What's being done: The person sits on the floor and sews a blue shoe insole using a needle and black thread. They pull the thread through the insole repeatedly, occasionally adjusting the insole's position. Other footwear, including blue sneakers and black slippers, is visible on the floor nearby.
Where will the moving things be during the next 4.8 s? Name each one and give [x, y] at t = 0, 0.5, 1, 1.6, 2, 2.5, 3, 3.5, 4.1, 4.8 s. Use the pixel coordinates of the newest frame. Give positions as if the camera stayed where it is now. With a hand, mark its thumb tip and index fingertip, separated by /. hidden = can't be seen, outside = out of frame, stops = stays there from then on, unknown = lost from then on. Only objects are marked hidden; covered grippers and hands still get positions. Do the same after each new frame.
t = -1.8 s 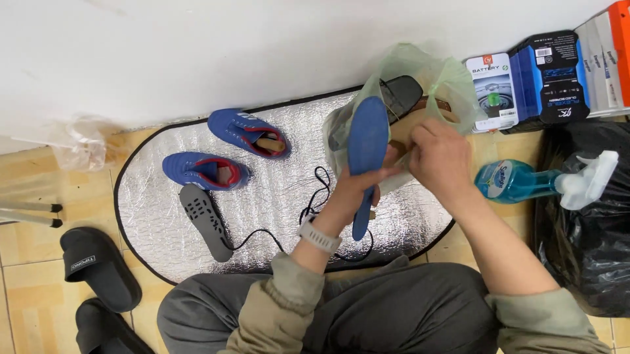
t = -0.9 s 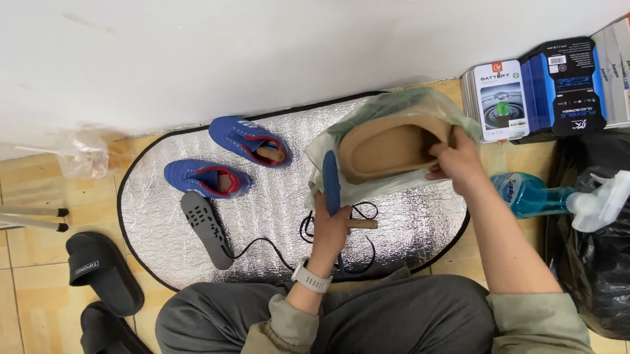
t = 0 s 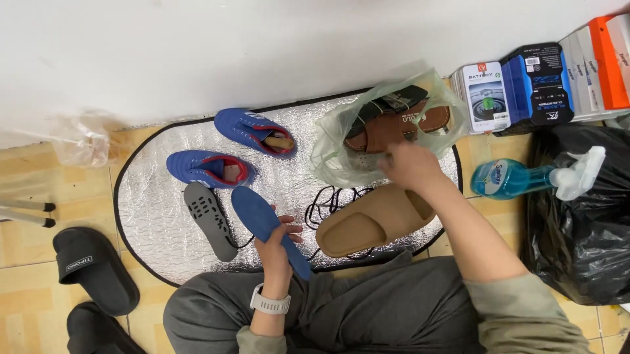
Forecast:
blue insole: [268, 228] [279, 222] [339, 202] [311, 171] stops
brown leather sandal: [399, 128] [407, 127] [523, 144] [545, 201] [540, 214] [567, 169] [552, 172] [568, 182] [562, 176] [534, 204]
green plastic bag: [387, 128] [387, 128] [387, 128] [387, 119] [385, 127] [386, 129] [386, 129] [386, 129] [386, 129] [424, 126]
black heeled sandal: [386, 104] [386, 104] [386, 104] [386, 104] [386, 104] [392, 95] [389, 99] [320, 93] [263, 227] [235, 249]
left hand: [283, 230]/[274, 206] [295, 233]/[299, 234] [323, 227]/[328, 216] [386, 156]/[391, 148] [368, 157]/[362, 157] [356, 123]/[352, 97] [348, 104]/[346, 99] [289, 104]/[283, 99] [266, 234]/[272, 221] [449, 220]/[478, 192]
right hand: [384, 163]/[394, 160] [433, 113]/[438, 124] [543, 105]/[529, 119] [598, 194]/[579, 192] [515, 208]/[503, 201] [555, 165]/[517, 146] [560, 173]/[549, 182] [563, 170]/[540, 167] [546, 161]/[513, 150] [490, 197]/[469, 187]

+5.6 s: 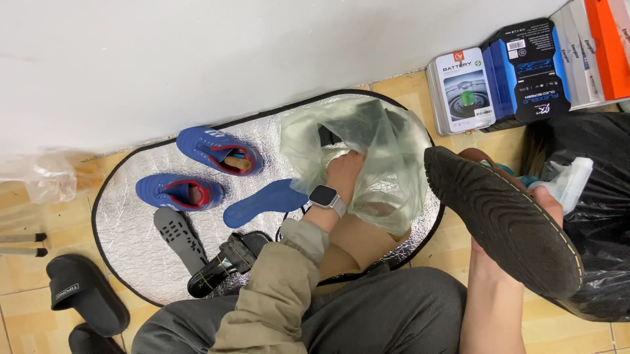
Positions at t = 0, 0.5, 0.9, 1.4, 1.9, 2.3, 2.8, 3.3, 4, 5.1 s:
blue insole: [339, 142] [308, 122] [296, 110] [243, 238] [222, 256] [222, 256] [244, 260] [212, 278] stops
tan slide sandal: [359, 244] [359, 244] [359, 244] [359, 244] [359, 244] [359, 244] [359, 244] [361, 257] [346, 119] [358, 109]
brown leather sandal: [502, 218] [490, 216] [493, 224] [487, 223] [484, 226] [479, 224] [485, 226] [482, 224] [492, 219] [385, 216]
grey dotted insole: [336, 162] [339, 156] [294, 155] [254, 251] [252, 282] stops
left hand: [353, 162]/[355, 162] [349, 136]/[347, 133] [321, 137]/[315, 123] [236, 246]/[242, 223] [356, 156]/[357, 156] [347, 163]/[349, 162] [248, 251]/[243, 242] [333, 255]/[340, 232] [331, 127]/[329, 84] [299, 231]/[300, 217]
right hand: [535, 175]/[489, 150] [538, 195]/[485, 162] [543, 204]/[524, 165] [542, 201]/[524, 203] [545, 203]/[522, 214] [540, 197]/[524, 216] [550, 206]/[533, 208] [549, 204]/[531, 207] [564, 200]/[540, 205] [411, 183]/[412, 197]

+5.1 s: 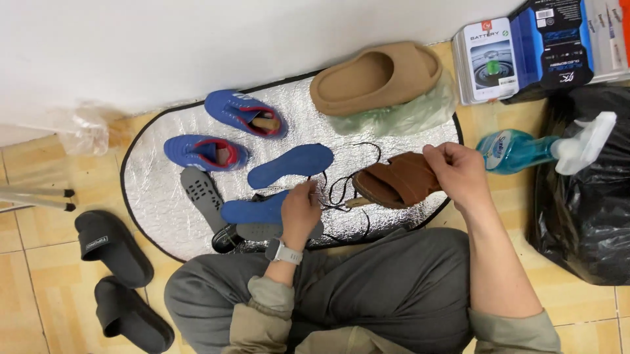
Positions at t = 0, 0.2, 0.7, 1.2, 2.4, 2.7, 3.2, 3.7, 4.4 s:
blue insole: [259, 209] [259, 209] [228, 249] [201, 265] hidden outside outside outside outside
brown leather sandal: [402, 180] [381, 161] [385, 167] stops
wooden-handled awl: [354, 203] [354, 203] [349, 215] hidden [284, 237] [284, 233] [282, 279] [277, 284] [276, 294]
left hand: [314, 197]/[315, 184] [315, 235]/[317, 220] [269, 228]/[261, 203] [254, 224]/[255, 220] [178, 268]/[258, 278] [200, 268]/[263, 256] [165, 290]/[231, 239] [188, 283]/[234, 242] [189, 300]/[232, 255]
right hand: [427, 149]/[427, 162] [398, 165]/[412, 155] [360, 205]/[359, 195] [371, 217]/[369, 206] [304, 248]/[291, 231] [311, 250]/[293, 228] [295, 298]/[288, 271] [294, 296]/[278, 275] [292, 309]/[265, 288]

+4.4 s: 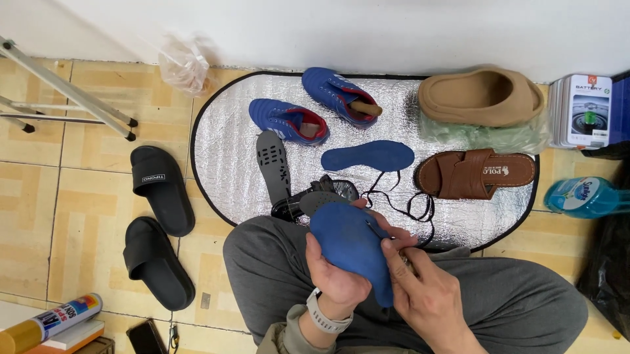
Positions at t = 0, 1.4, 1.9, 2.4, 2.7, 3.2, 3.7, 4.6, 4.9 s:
blue insole: [358, 248] [374, 234] [382, 232] [386, 230] [384, 234] [380, 235] [378, 235] [376, 228] [377, 229]
wooden-handled awl: [396, 251] [415, 223] [415, 219] [415, 208] [414, 210] [414, 221] [415, 213] stops
left hand: [312, 233]/[361, 203] [313, 217]/[372, 179] [326, 213]/[387, 183] [330, 214]/[386, 180] [329, 219]/[381, 182] [327, 217]/[383, 181] [327, 214]/[379, 181] [318, 208]/[350, 163] [319, 212]/[357, 169]
right hand: [398, 272]/[385, 242] [427, 248]/[401, 219] [427, 242]/[403, 215] [434, 230]/[412, 206] [437, 234]/[410, 210] [435, 247]/[404, 220] [430, 240]/[405, 211] [429, 241]/[405, 212] [423, 236]/[405, 211]

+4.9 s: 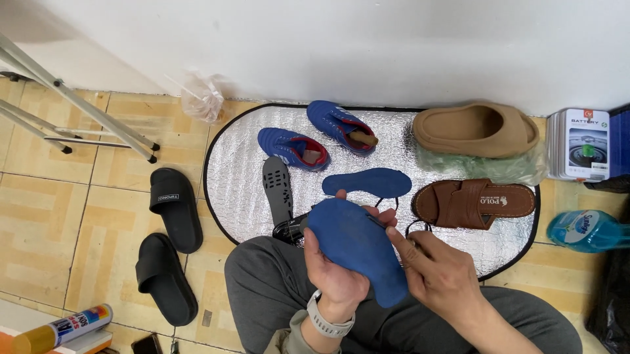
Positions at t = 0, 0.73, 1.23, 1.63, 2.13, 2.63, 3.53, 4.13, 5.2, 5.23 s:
blue insole: [360, 247] [355, 246] [383, 241] [397, 263] [402, 263] [415, 230] [434, 212] stops
wooden-handled awl: [399, 236] [384, 248] [448, 231] [453, 234] [415, 258] [439, 242] [468, 257] [471, 251] stops
left hand: [307, 228]/[344, 191] [306, 230]/[344, 192] [318, 235]/[345, 197] [365, 272]/[381, 234] [358, 259]/[381, 236] [374, 252]/[386, 221] [393, 250]/[402, 219] stops
right hand: [407, 256]/[389, 232] [393, 268]/[372, 245] [431, 244]/[427, 229] [448, 244]/[441, 226] [430, 256]/[411, 232] [442, 248]/[421, 225] [428, 240]/[424, 229] [432, 239]/[427, 227] stops

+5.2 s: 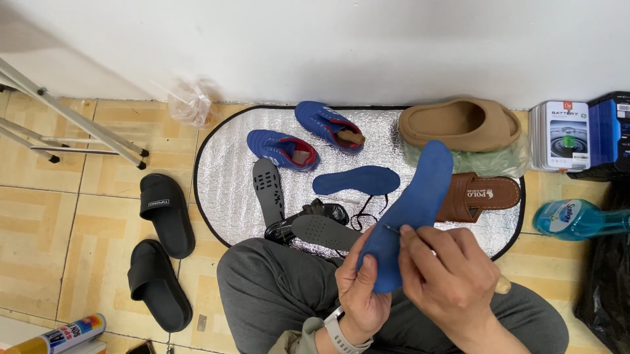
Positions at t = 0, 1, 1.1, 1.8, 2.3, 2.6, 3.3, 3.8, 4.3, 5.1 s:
blue insole: [409, 216] [410, 243] [411, 243] [406, 246] [405, 247] [400, 248] [395, 249] [394, 247] [390, 243] [390, 243]
wooden-handled awl: [448, 257] [469, 230] [463, 231] [455, 231] [453, 232] [450, 232] [443, 236] [441, 236] [437, 238] [435, 240]
left hand: [370, 259]/[378, 227] [370, 249]/[386, 225] [371, 247]/[387, 225] [368, 244]/[387, 225] [367, 245]/[385, 226] stops
right hand: [410, 242]/[403, 231] [427, 238]/[413, 226] [420, 246]/[409, 229] [414, 247]/[403, 232] [419, 242]/[406, 229] [413, 239]/[402, 230] [416, 239]/[401, 232] [413, 239]/[398, 232] [411, 240]/[396, 232] [407, 236]/[395, 229]

